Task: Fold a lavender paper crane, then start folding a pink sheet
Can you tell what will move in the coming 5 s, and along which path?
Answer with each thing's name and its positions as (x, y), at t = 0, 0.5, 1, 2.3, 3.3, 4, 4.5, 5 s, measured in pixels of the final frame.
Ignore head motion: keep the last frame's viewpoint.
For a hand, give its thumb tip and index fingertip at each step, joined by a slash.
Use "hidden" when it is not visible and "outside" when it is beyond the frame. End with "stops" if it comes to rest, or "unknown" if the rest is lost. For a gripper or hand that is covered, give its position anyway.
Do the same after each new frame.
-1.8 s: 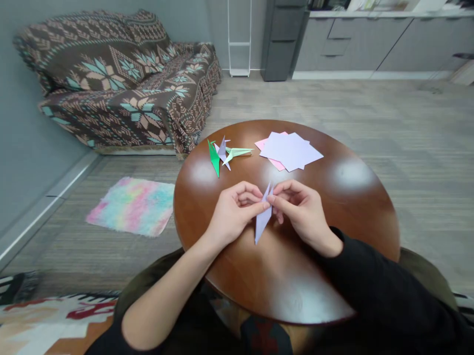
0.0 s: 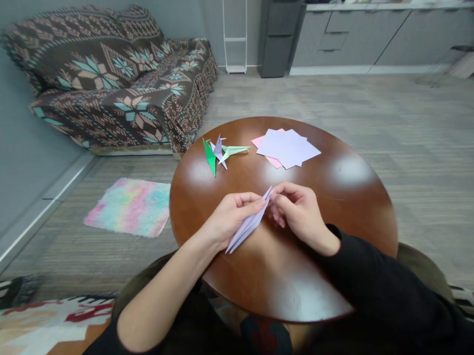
partly folded lavender paper crane: (250, 222) (254, 218) (254, 219) (250, 182) (258, 191) (250, 188) (252, 187) (247, 190)
left hand: (274, 203)/(265, 211) (268, 200)/(263, 204) (269, 201)/(265, 205) (247, 183)/(234, 181) (262, 200)/(259, 198) (261, 194)/(239, 192) (259, 191)/(251, 191) (261, 199)/(258, 194)
right hand: (268, 194)/(269, 202) (262, 195)/(267, 200) (268, 190)/(271, 196) (262, 197)/(268, 201) (259, 199)/(275, 191) (254, 206)/(260, 212) (254, 207)/(262, 213) (258, 203)/(265, 208)

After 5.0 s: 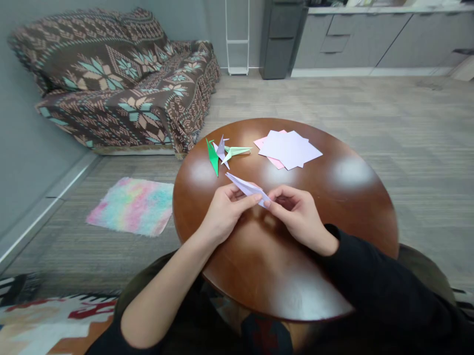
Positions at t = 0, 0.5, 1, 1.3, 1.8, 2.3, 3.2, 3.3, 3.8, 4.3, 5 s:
partly folded lavender paper crane: (250, 189) (245, 186) (236, 185) (238, 185) (243, 189) (231, 180) (242, 188) (237, 184) (233, 182) (241, 199) (236, 197)
left hand: (264, 198)/(261, 193) (259, 190)/(256, 191) (256, 188)/(250, 191) (258, 191)/(252, 193) (262, 195)/(258, 194) (250, 183)/(243, 185) (262, 192)/(255, 194) (251, 184)/(244, 189) (253, 187)/(246, 187) (263, 193)/(261, 196) (268, 195)/(260, 206)
right hand: (261, 202)/(268, 208) (263, 199)/(267, 205) (267, 198)/(269, 203) (268, 194)/(267, 201) (263, 198)/(265, 204) (270, 190)/(267, 196) (260, 199)/(263, 205) (266, 196)/(270, 203) (263, 197)/(262, 203) (265, 194)/(271, 198) (264, 194)/(266, 201)

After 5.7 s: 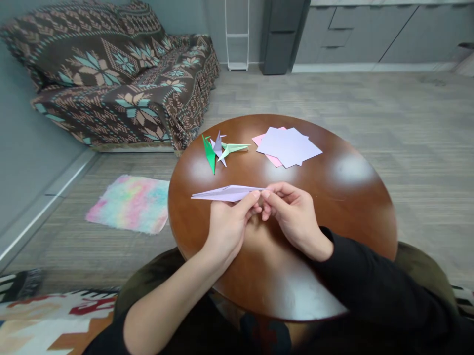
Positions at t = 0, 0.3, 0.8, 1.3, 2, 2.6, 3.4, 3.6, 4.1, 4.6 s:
partly folded lavender paper crane: (230, 193) (221, 188) (233, 188) (256, 187) (261, 196) (260, 199) (283, 206) (289, 212) (280, 209) (286, 215)
left hand: (263, 193)/(256, 200) (251, 184)/(243, 189) (267, 195)/(258, 200) (267, 200)/(256, 187) (263, 196)/(253, 188) (264, 197)/(254, 186) (292, 203)/(273, 197) (302, 205)/(283, 202) (302, 209)/(279, 196) (297, 211)/(284, 206)
right hand: (261, 193)/(264, 197) (269, 187)/(271, 193) (262, 191)/(263, 201) (261, 193)/(267, 188) (263, 193)/(269, 188) (260, 193)/(265, 198) (286, 199)/(295, 191) (293, 204)/(295, 198) (279, 189)/(274, 179) (291, 204)/(285, 202)

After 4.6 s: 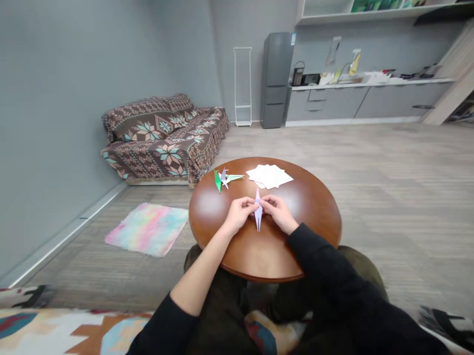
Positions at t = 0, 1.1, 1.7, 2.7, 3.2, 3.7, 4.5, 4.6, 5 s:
partly folded lavender paper crane: (258, 210) (254, 207) (258, 210) (257, 213) (258, 214) (260, 207) (259, 200) stops
left hand: (262, 205)/(258, 206) (253, 196)/(251, 201) (258, 199)/(255, 203) (248, 193)/(247, 198) (259, 205)/(255, 206) (263, 207)/(259, 206) (263, 206)/(259, 207) (263, 206)/(258, 203) (261, 204)/(255, 200)
right hand: (258, 202)/(259, 204) (252, 208)/(257, 214) (253, 206)/(256, 212) (251, 212)/(259, 217) (256, 206)/(258, 211) (259, 200)/(262, 204) stops

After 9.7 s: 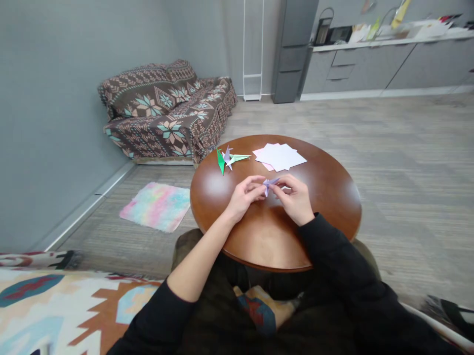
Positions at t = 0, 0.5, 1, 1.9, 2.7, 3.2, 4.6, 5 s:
left hand: (265, 186)/(266, 181) (272, 198)/(263, 183) (269, 189)/(266, 185) (272, 198)/(271, 186) (267, 191)/(265, 180) (269, 193)/(263, 187) stops
right hand: (270, 185)/(271, 187) (265, 190)/(266, 186) (266, 187)/(269, 183) (270, 187)/(266, 183) (264, 194)/(266, 185) (267, 191)/(266, 186) stops

